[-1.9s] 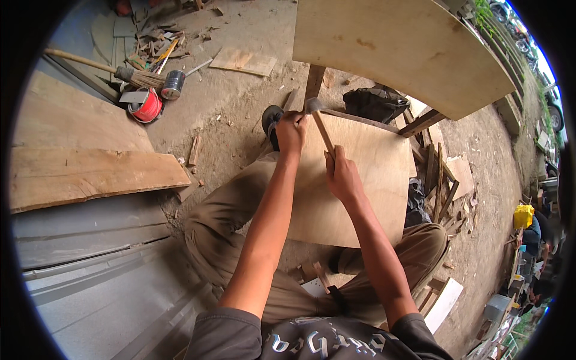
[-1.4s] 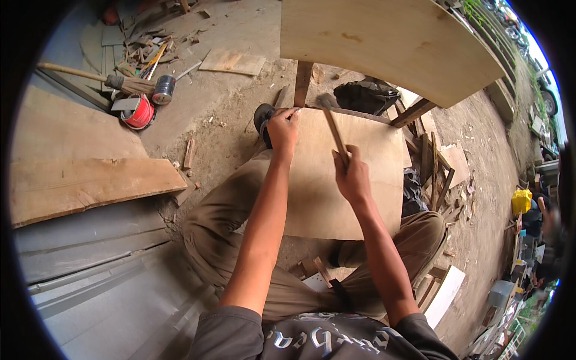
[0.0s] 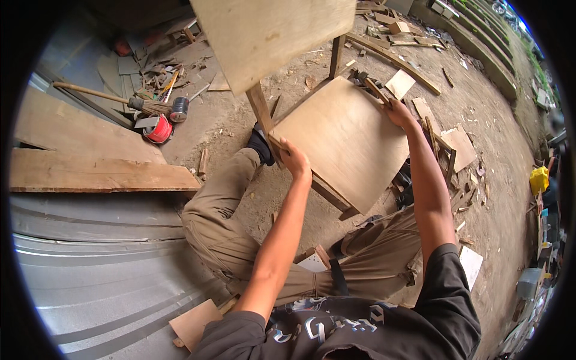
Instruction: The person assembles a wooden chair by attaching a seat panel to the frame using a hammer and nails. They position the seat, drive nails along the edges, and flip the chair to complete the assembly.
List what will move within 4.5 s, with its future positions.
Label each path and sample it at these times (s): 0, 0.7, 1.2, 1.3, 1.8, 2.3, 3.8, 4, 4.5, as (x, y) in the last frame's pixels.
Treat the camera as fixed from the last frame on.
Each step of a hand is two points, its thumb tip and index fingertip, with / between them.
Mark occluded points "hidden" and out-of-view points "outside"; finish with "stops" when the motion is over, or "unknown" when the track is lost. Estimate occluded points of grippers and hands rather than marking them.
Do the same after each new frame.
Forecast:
wooden chair with plywood seat and backrest: (328, 130) (336, 138) (329, 142) (320, 141) (303, 132) (290, 136) (292, 143) (300, 139) (304, 135)
claw hammer with wooden handle: (376, 92) (403, 135) (414, 144) (408, 130) (372, 106) (317, 168) (284, 179) (282, 206) (282, 205)
left hand: (281, 135)/(288, 141) (292, 160)/(273, 161) (290, 166)/(284, 157) (281, 168)/(276, 161) (276, 176)/(259, 158) (273, 178)/(269, 162) (281, 180)/(276, 161) (278, 182)/(274, 162) (268, 152)/(275, 150)
right hand: (381, 104)/(386, 104) (398, 151)/(404, 150) (402, 152)/(405, 153) (394, 143)/(397, 144) (370, 122)/(374, 120) (308, 182)/(312, 190) (288, 204)/(287, 208) (288, 220)/(294, 227) (292, 220)/(289, 221)

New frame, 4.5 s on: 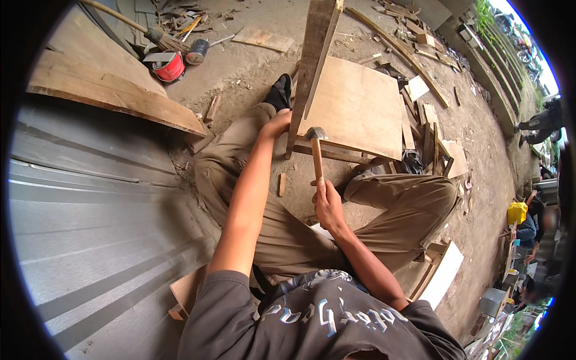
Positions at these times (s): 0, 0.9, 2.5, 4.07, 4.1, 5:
claw hammer with wooden handle: (318, 160) (315, 156) (391, 192) (391, 192) (391, 192) (381, 192)
small metal nail: hidden hidden hidden (432, 160) (432, 160) (388, 134)
left hand: (301, 109)/(303, 110) (307, 111)/(304, 112) (396, 154)/(388, 154) (429, 161)/(430, 159) (428, 160)/(429, 158) (389, 137)/(386, 136)
right hand: (323, 177)/(315, 180) (319, 174)/(314, 182) (398, 192)/(400, 191) (438, 165)/(437, 167) (438, 165)/(436, 167) (366, 204)/(375, 204)

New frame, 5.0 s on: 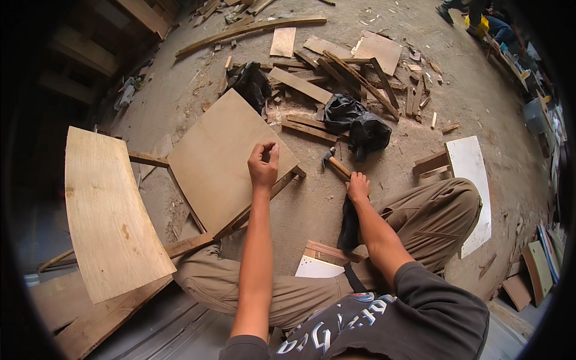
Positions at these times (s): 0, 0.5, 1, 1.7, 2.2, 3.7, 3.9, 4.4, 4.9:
claw hammer with wooden handle: (341, 168) (337, 169) (305, 120) (305, 153) (308, 168) (301, 182) (305, 165) (318, 188) (300, 188)
small metal nail: (273, 146) (272, 155) (286, 158) (288, 161) (290, 162) hidden hidden hidden hidden
left hand: (275, 147)/(274, 147) (277, 155)/(274, 155) (286, 159)/(285, 155) (287, 161)/(286, 157) (289, 163)/(287, 158) (279, 161)/(273, 144) stops
right hand: (345, 186)/(352, 177) (344, 181)/(351, 177) (303, 130)/(309, 144) (325, 177)/(331, 186) (333, 199)/(341, 203) (329, 205)/(338, 206) (330, 201)/(335, 200) (343, 212)/(347, 218) (330, 210)/(331, 217)

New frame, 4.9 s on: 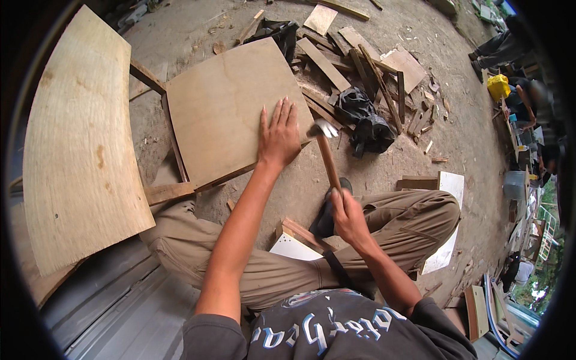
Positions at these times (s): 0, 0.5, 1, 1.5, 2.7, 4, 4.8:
claw hammer with wooden handle: (328, 162) (420, 128) (339, 183) (341, 154) (334, 149) (334, 154) (334, 154)
left hand: (294, 126)/(291, 103) (292, 122)/(291, 105) (286, 118)/(286, 99) unknown
right hand: (339, 194)/(334, 200) (396, 191)/(369, 180) (345, 206)/(336, 220) (347, 194)/(340, 198) (340, 178)/(333, 196) (372, 144)/(374, 144) (369, 140)/(368, 141)

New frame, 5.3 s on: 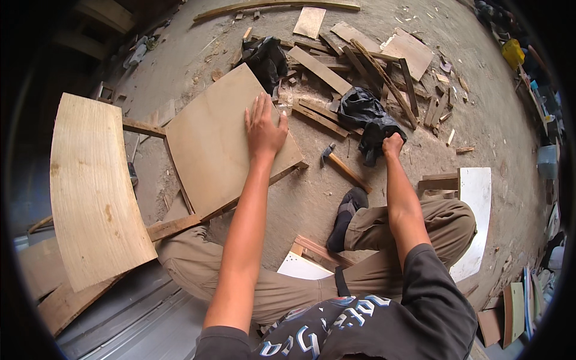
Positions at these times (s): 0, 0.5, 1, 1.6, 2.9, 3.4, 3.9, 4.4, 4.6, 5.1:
claw hammer with wooden handle: (345, 168) (345, 168) (345, 168) (345, 168) (345, 168) (345, 168) (343, 161) (334, 130) (310, 114) (257, 210)
small metal nail: hidden (408, 128) (257, 128) (247, 172) (243, 185) (247, 184) (245, 187) (244, 183) (247, 183) (249, 179)
left hand: (282, 114)/(266, 95) (265, 128)/(260, 114) (227, 161)/(208, 150) (233, 177)/(227, 165) (247, 187)/(242, 182) (246, 187)/(244, 185) (246, 187)/(244, 185) (247, 182)/(245, 179) stops
right hand: (387, 136)/(390, 138) (403, 124)/(404, 130) (258, 128)/(259, 121) (251, 178)/(246, 170) (249, 184)/(242, 180) (342, 136)/(350, 131) (354, 171)/(357, 164) (342, 134)/(348, 137) (322, 128)/(324, 127) (287, 226)/(288, 212)

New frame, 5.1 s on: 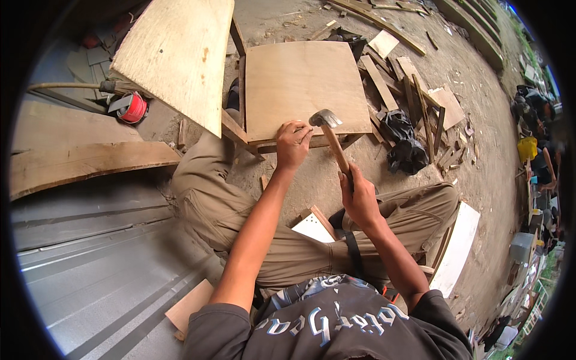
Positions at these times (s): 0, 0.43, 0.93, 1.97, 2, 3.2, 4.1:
claw hammer with wooden handle: (336, 148) (337, 149) (339, 138) (337, 150) (334, 149) (336, 126) (328, 167)
left hand: (311, 133)/(310, 130) (312, 133)/(310, 131) (312, 134)/(310, 129) (305, 134)/(308, 132) (303, 128)/(305, 123) (299, 110)/(290, 91) (300, 110)/(291, 91)
right hand: (342, 178)/(346, 167) (343, 178)/(347, 168) (343, 176)/(349, 160) (339, 182)/(344, 168) (338, 182)/(343, 168) (351, 177)/(343, 165) (344, 196)/(338, 203)

